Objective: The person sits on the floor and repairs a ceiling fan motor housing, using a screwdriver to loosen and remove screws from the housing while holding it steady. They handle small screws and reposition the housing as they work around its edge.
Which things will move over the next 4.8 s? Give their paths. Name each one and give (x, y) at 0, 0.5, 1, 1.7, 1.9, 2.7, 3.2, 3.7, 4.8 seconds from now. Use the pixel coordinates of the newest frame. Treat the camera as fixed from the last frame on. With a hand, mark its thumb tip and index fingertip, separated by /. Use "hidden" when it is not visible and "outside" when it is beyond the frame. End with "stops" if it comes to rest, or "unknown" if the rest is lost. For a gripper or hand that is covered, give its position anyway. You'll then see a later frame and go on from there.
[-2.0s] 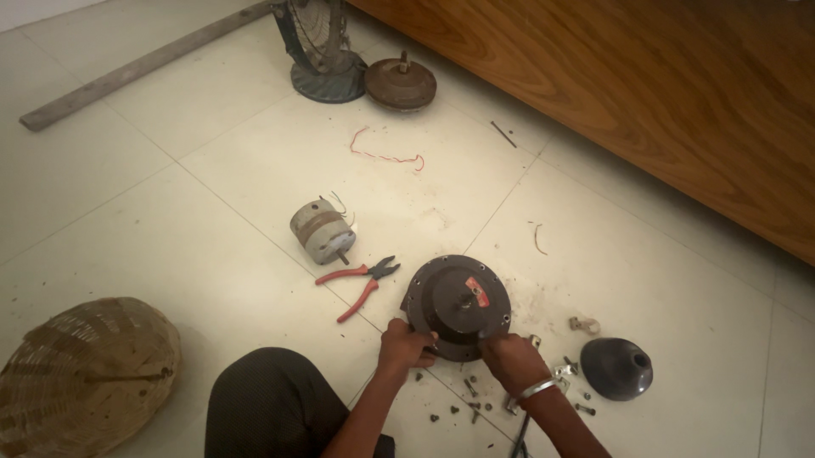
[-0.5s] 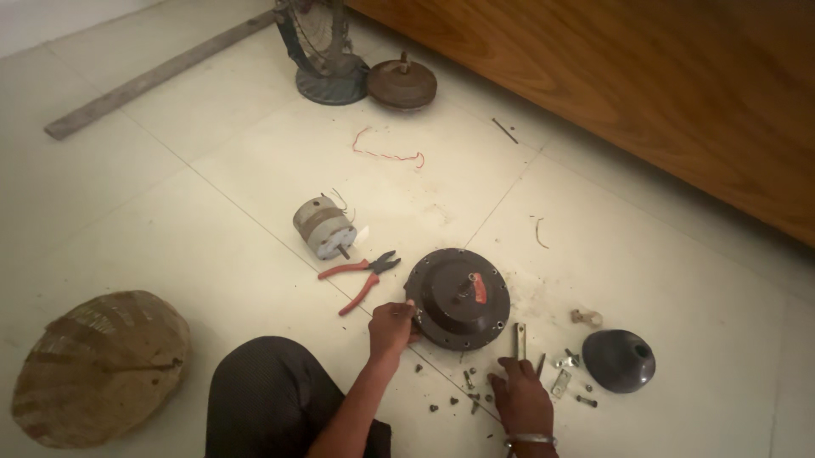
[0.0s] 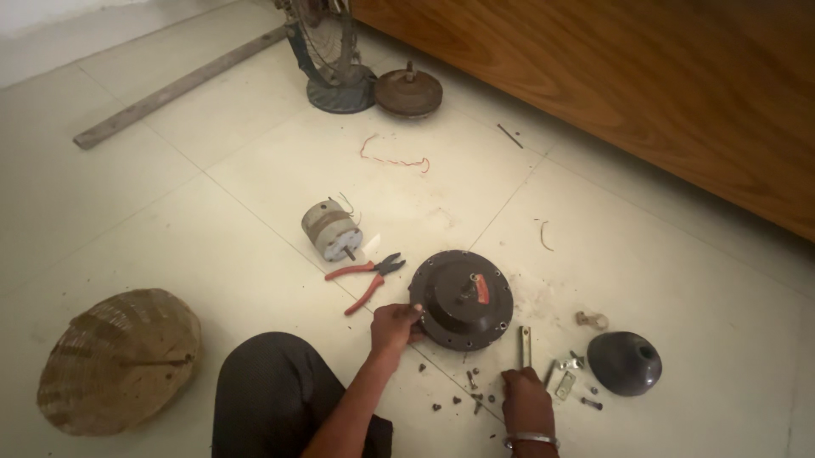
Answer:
left hand: (421, 302)/(423, 310) (437, 325)/(431, 341) (436, 333)/(431, 346) (437, 332)/(432, 344) (437, 332)/(431, 344) (418, 314)/(402, 315) (415, 308)/(407, 304) (401, 352)/(400, 338) (410, 300)/(417, 307)
right hand: (509, 384)/(504, 373) (485, 357)/(489, 345) (469, 360)/(472, 345) (464, 357)/(470, 346) (465, 355)/(469, 346) (475, 353)/(482, 350) (480, 381)/(490, 375) (492, 398)/(506, 391) (432, 333)/(498, 290)

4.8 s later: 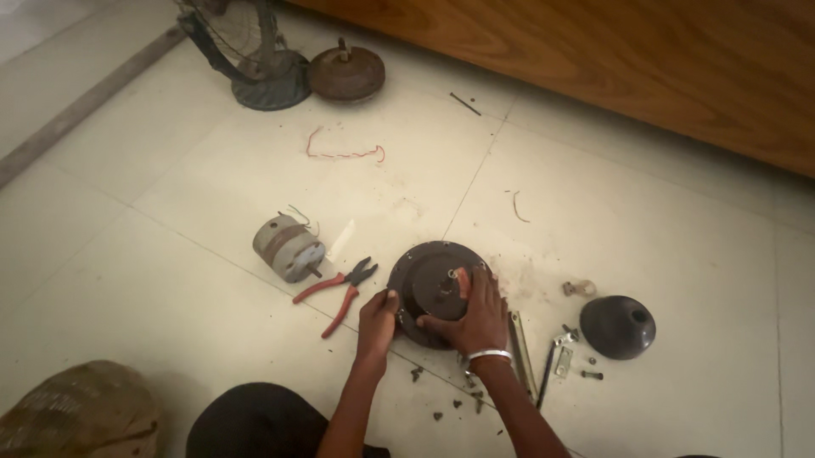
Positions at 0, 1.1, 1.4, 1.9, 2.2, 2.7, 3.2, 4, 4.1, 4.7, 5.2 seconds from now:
dark round ceiling fan motor housing with red label: (439, 293) (439, 291) (442, 289) (446, 288) (445, 286) (445, 278) (450, 273) (451, 276) stops
left hand: (392, 293)/(401, 298) (386, 285)/(388, 271) (394, 289)/(389, 271) (405, 291)/(402, 292) (410, 293)/(403, 295) (453, 300)/(415, 257) (445, 276)/(431, 232) (436, 294)/(443, 239) (431, 288)/(445, 236) (432, 305)/(439, 242) (424, 316)/(444, 246)
right hand: (420, 324)/(479, 267) (450, 328)/(430, 262) (425, 314)/(443, 246) (433, 288)/(461, 281) (425, 317)/(447, 252) (453, 300)/(463, 259) (456, 316)/(461, 273) (450, 303)/(462, 242) (447, 308)/(458, 255) (443, 315)/(456, 258) (433, 317)/(459, 268)

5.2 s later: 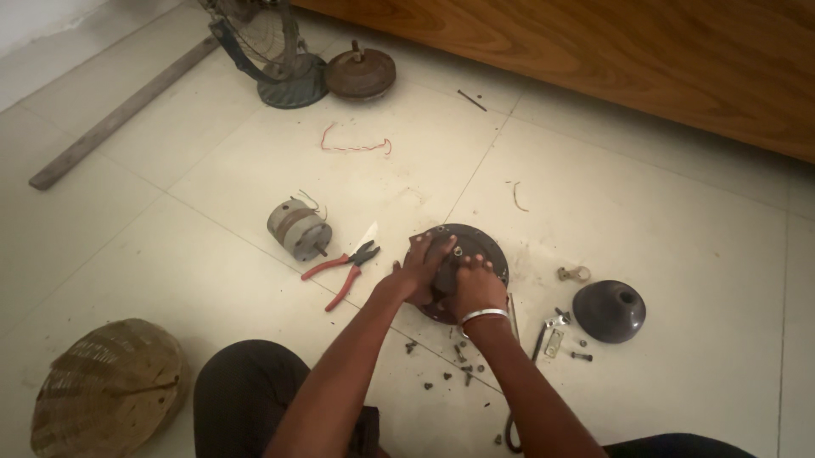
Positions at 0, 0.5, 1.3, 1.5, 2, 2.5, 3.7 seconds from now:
long black screwdriver-like tool with loop handle: (535, 354) (535, 354) (535, 354) (535, 354) (535, 354) (538, 346) (491, 340)
left hand: (433, 306)/(453, 239) (451, 286)/(473, 242) (453, 311)/(438, 282) (454, 285)/(440, 275) (466, 298)/(423, 236) (461, 307)/(431, 236) (441, 329)/(444, 242)
right hand: (440, 306)/(467, 260) (431, 295)/(454, 273) (460, 306)/(455, 251) (470, 297)/(470, 253) (500, 379)/(521, 367) (503, 390)/(537, 368) (505, 412)/(507, 402)

